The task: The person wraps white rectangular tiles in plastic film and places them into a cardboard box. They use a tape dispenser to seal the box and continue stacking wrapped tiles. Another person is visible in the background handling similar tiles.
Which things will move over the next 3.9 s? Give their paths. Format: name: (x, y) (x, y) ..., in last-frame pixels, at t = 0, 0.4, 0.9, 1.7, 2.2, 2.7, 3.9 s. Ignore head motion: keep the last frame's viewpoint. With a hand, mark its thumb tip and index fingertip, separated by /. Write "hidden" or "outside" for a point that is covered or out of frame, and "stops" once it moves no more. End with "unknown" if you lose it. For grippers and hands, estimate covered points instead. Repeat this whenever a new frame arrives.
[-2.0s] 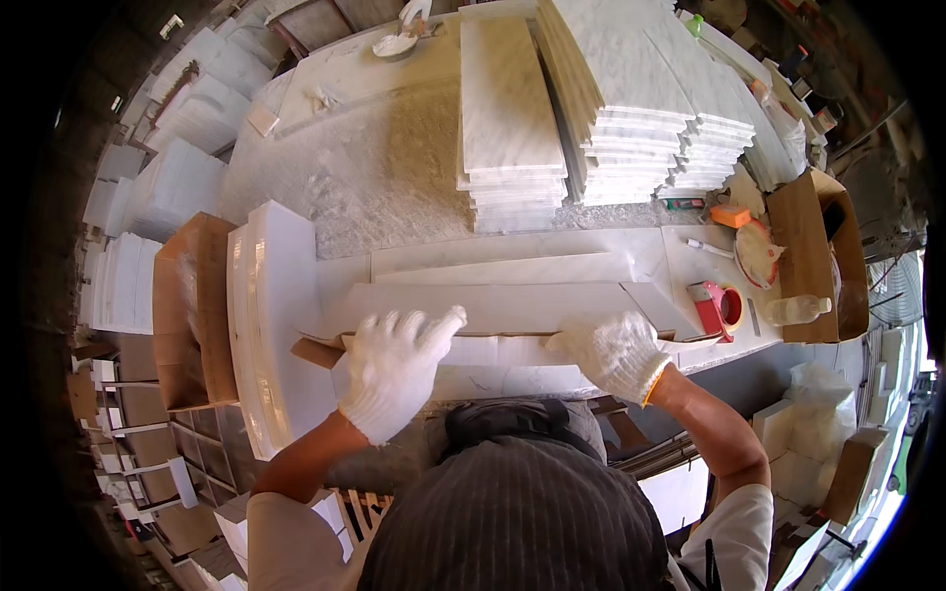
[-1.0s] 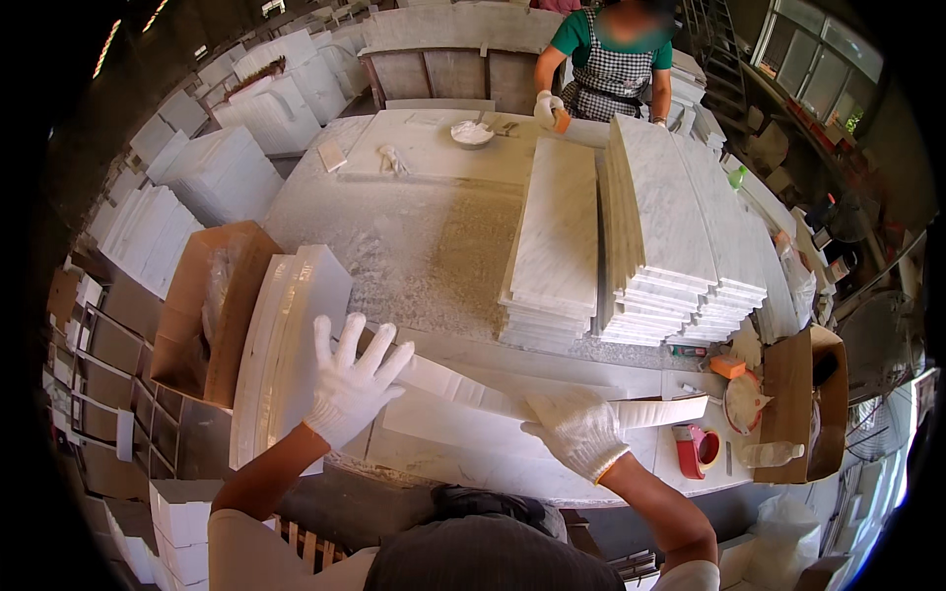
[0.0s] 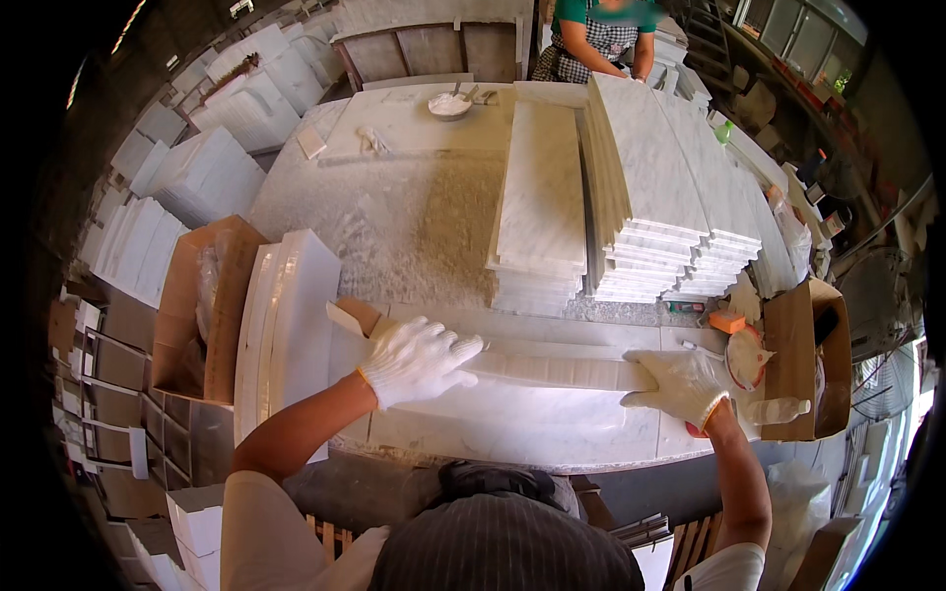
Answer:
long white and brown cardboard box: (529, 369) (527, 348) (525, 344) (528, 339) (535, 338) (536, 341) (508, 337)
left hand: (469, 382)/(471, 343) (479, 351)/(480, 305) (476, 331)/(500, 311) (492, 334)/(512, 308) (505, 336)/(532, 316) (507, 366)/(526, 324) (361, 333)/(365, 290)
right hand: (625, 407)/(637, 364) (633, 377)/(632, 329) (641, 355)/(636, 342) (605, 350)/(598, 331) (591, 358)/(589, 317) (564, 351)/(567, 314) (525, 340)/(533, 331)

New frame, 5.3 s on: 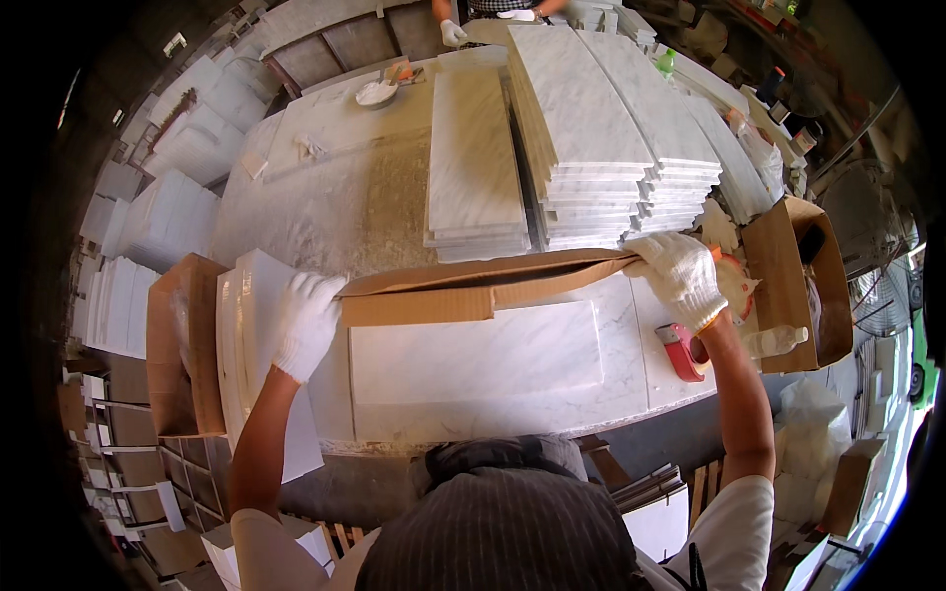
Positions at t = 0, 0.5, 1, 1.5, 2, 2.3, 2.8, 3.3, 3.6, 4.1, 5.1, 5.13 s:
long white and brown cardboard box: (495, 288) (539, 255) stops
small stack of white marble tiles: (476, 355) (476, 355) (476, 355) (472, 359) (474, 383) (476, 396) (480, 395) (470, 387) (473, 399) (476, 393) (476, 368) (476, 368)
left hand: (336, 304)/(342, 284) (429, 260)/(423, 231) (363, 325)/(350, 315) (379, 308)/(369, 322) (370, 375)/(369, 383) (355, 441)/(368, 439) (391, 452)/(404, 456) (374, 440)/(393, 458) (364, 418)/(374, 431) (369, 366)/(370, 394) (342, 356)/(334, 330) (342, 357)/(334, 331)
right hand: (633, 264)/(635, 250) (662, 227)/(658, 193) (617, 339)/(631, 319) (587, 340)/(600, 350) (581, 327)/(594, 334) (569, 318)/(581, 320) (569, 320)/(582, 322) (559, 318)/(557, 326) (584, 346)/(580, 363) (610, 350)/(607, 373) (642, 318)/(626, 297) (641, 318)/(623, 298)

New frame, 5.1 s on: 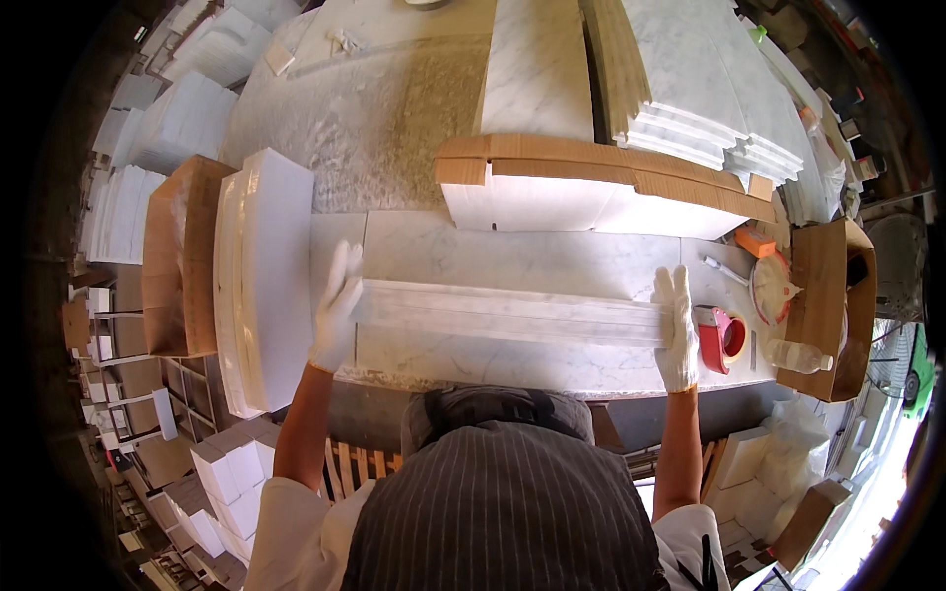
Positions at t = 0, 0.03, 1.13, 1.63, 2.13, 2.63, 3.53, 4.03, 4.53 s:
long white and brown cardboard box: (599, 191) (599, 191) (599, 191) (610, 193) (600, 191) (620, 134) (564, 74) (535, 207) (506, 304)
left hand: (354, 277)/(348, 244) (353, 277)/(348, 245) (355, 274)/(361, 254) (484, 200)/(478, 164) (600, 176)/(615, 173) (597, 39)/(663, 34) unknown
right hand: (695, 298)/(679, 267) (694, 298)/(676, 268) (690, 297)/(665, 273) (710, 296)/(688, 270) (760, 330)/(751, 303) (807, 332)/(844, 240) (867, 160)/(843, 120) (773, 312)/(724, 291) (713, 300)/(660, 310)

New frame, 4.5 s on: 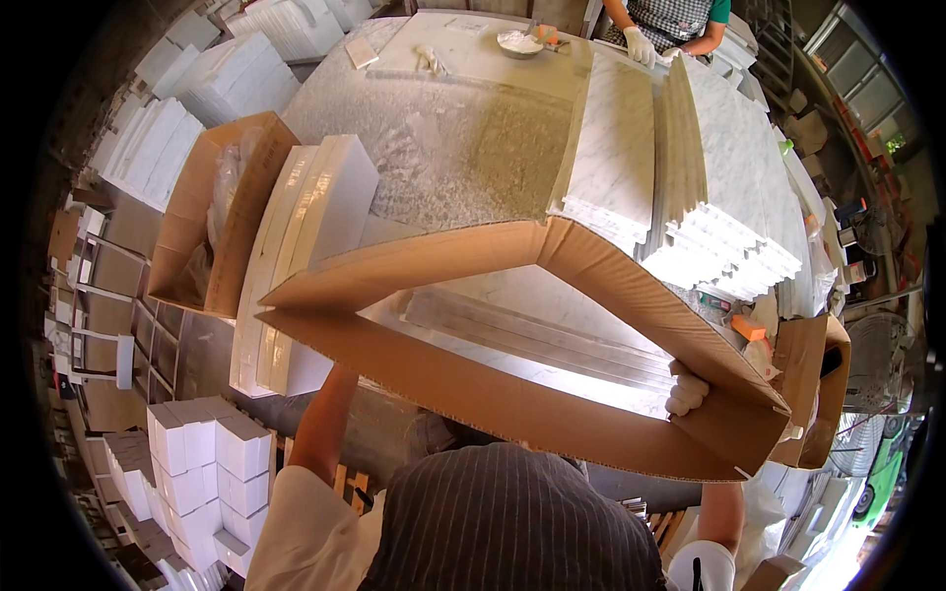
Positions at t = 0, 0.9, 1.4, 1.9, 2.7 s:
long white and brown cardboard box: (532, 347) (534, 366) (537, 377) (534, 361) (537, 353)
left hand: (416, 334)/(417, 298) (393, 315)/(392, 293) (383, 302)/(382, 282) (377, 304)/(381, 287) (372, 272)/(395, 265)
right hand: (726, 358)/(687, 361) (736, 380)/(698, 370) (726, 385)/(697, 369) (706, 387)/(693, 370) (700, 397)/(701, 384)

